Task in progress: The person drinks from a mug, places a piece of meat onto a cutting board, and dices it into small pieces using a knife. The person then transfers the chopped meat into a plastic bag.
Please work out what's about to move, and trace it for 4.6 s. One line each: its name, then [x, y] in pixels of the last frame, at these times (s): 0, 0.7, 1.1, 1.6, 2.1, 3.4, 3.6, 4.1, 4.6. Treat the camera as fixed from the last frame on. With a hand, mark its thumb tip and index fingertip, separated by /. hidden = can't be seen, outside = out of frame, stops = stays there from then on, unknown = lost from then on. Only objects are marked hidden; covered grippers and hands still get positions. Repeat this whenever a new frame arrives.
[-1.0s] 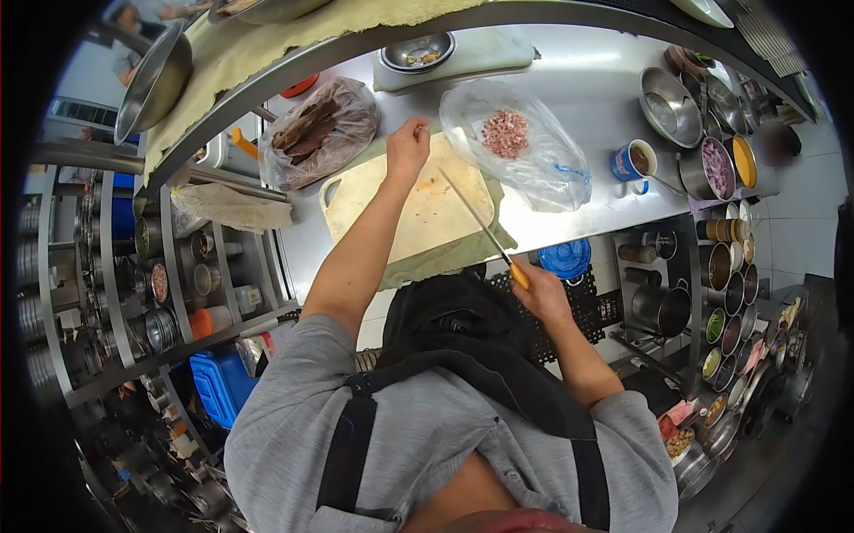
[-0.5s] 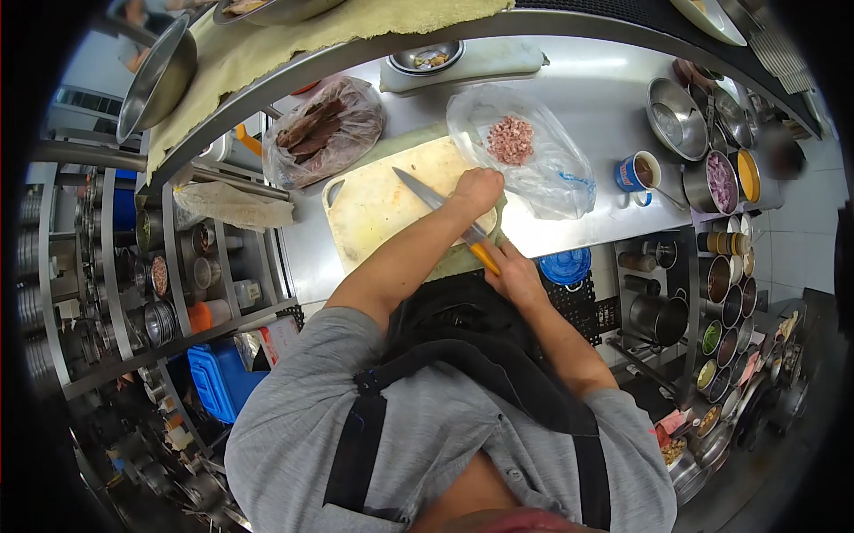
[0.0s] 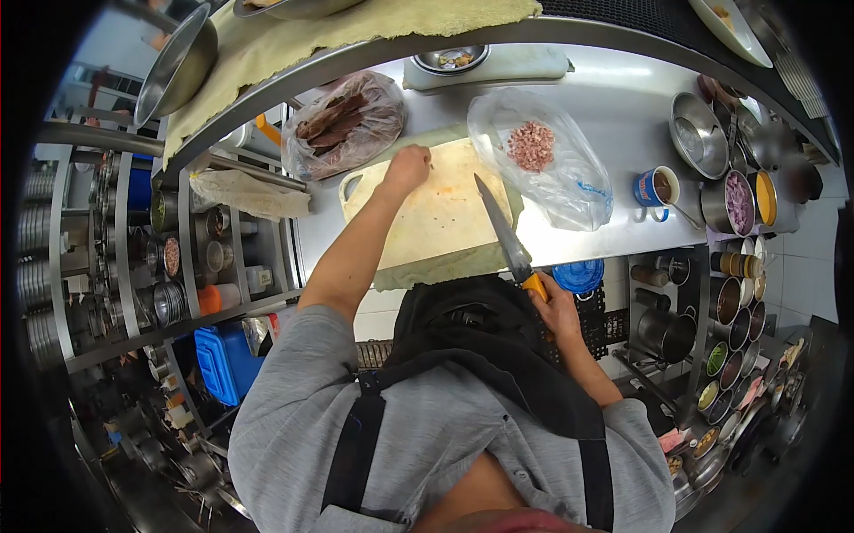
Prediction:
chef's knife with orange handle: [510, 244] [497, 247] [488, 249] [503, 235] [472, 213] stops
clear plastic bag with diced meat: [540, 157] [540, 157] [540, 157] [540, 157] [540, 157] [509, 173] [516, 157] [486, 159] [495, 159]
left hand: [429, 160]/[429, 162] [440, 201]/[445, 189] [457, 197]/[455, 193] [506, 125]/[510, 117] [483, 151]/[464, 126] [487, 116]/[480, 104] [478, 94]/[470, 88] [369, 262]/[365, 251] [352, 313]/[354, 307]
right hand: [532, 295]/[538, 273] [519, 291]/[526, 269] [511, 294]/[516, 270] [519, 283]/[521, 259] [601, 207]/[623, 198] [542, 252]/[553, 231] [574, 217]/[592, 198] [480, 246]/[474, 234] [503, 301]/[507, 298]

